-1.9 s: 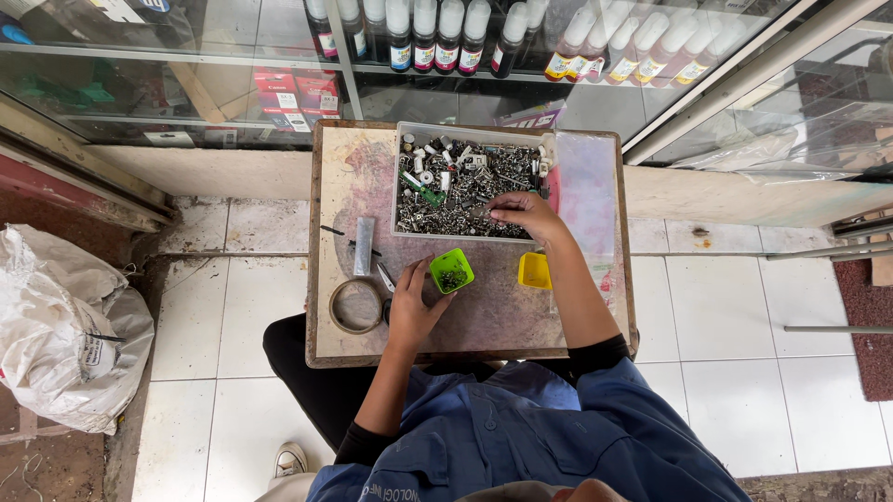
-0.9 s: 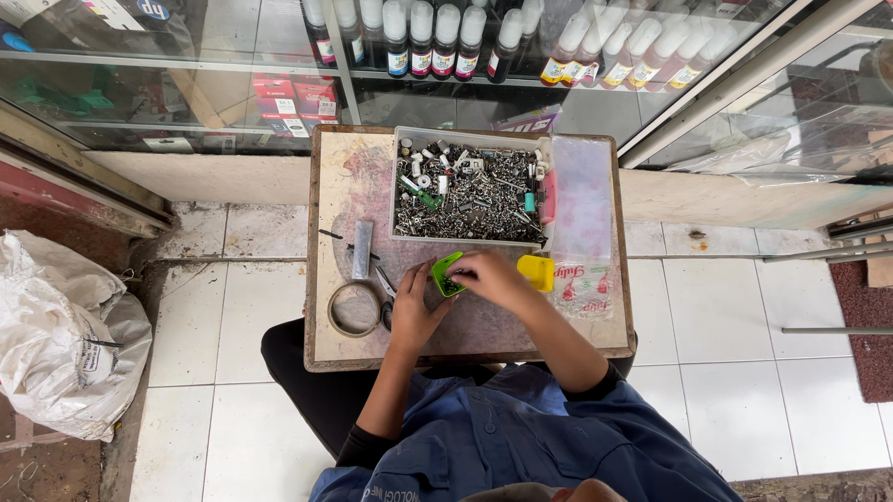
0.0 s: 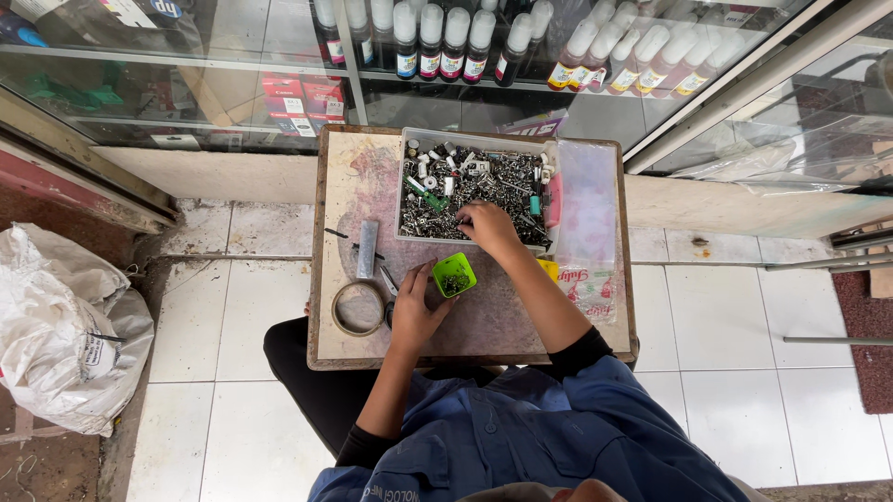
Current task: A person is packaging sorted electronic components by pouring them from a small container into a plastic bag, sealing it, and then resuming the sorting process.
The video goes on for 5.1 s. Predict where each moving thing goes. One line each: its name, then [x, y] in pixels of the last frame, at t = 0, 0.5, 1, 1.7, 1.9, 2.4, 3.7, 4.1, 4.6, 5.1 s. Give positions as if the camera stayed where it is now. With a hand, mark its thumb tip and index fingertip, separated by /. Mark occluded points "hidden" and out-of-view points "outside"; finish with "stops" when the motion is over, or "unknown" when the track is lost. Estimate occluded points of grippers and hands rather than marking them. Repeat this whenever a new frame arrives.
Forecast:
small green plastic cup: [453, 275] [452, 274] [460, 268] [469, 267] [464, 266] [462, 266] [473, 271] stops
left hand: [453, 295]/[434, 258] [453, 295]/[434, 258] [459, 287]/[442, 250] [467, 285]/[449, 248] [463, 285]/[445, 248] [462, 288]/[442, 249] [478, 292]/[462, 252] [468, 290]/[447, 253] stops
right hand: [461, 228]/[460, 222] [481, 208]/[476, 204] [489, 226]/[475, 224] [483, 251]/[476, 246] [515, 211]/[510, 206] [497, 230]/[499, 217] [481, 272]/[476, 268] [501, 236]/[495, 229] [498, 227]/[499, 221] [493, 229]/[495, 224]

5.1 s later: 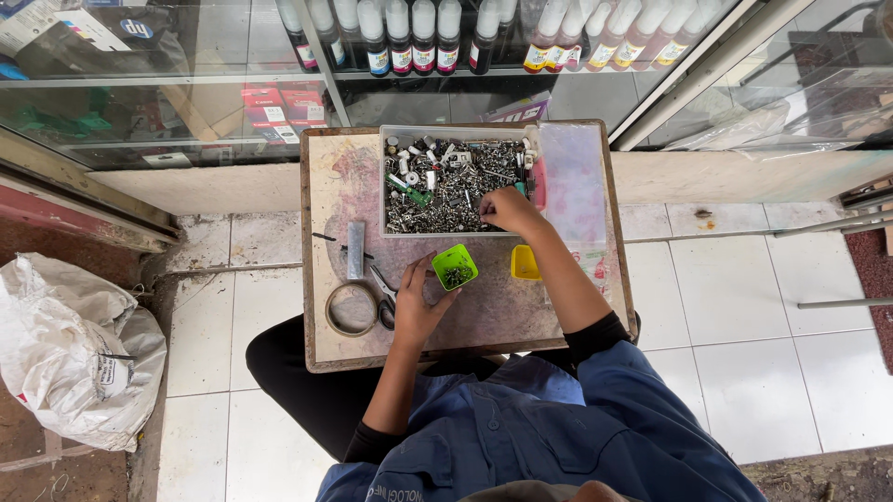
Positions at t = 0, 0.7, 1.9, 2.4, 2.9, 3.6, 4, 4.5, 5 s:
right hand: [481, 221]/[482, 215] [502, 197]/[491, 183] [460, 259]/[453, 256] [478, 223]/[478, 208] [480, 212]/[478, 207] [493, 199]/[482, 190] [490, 203]/[481, 191] [454, 260]/[444, 251] [473, 222]/[462, 211]

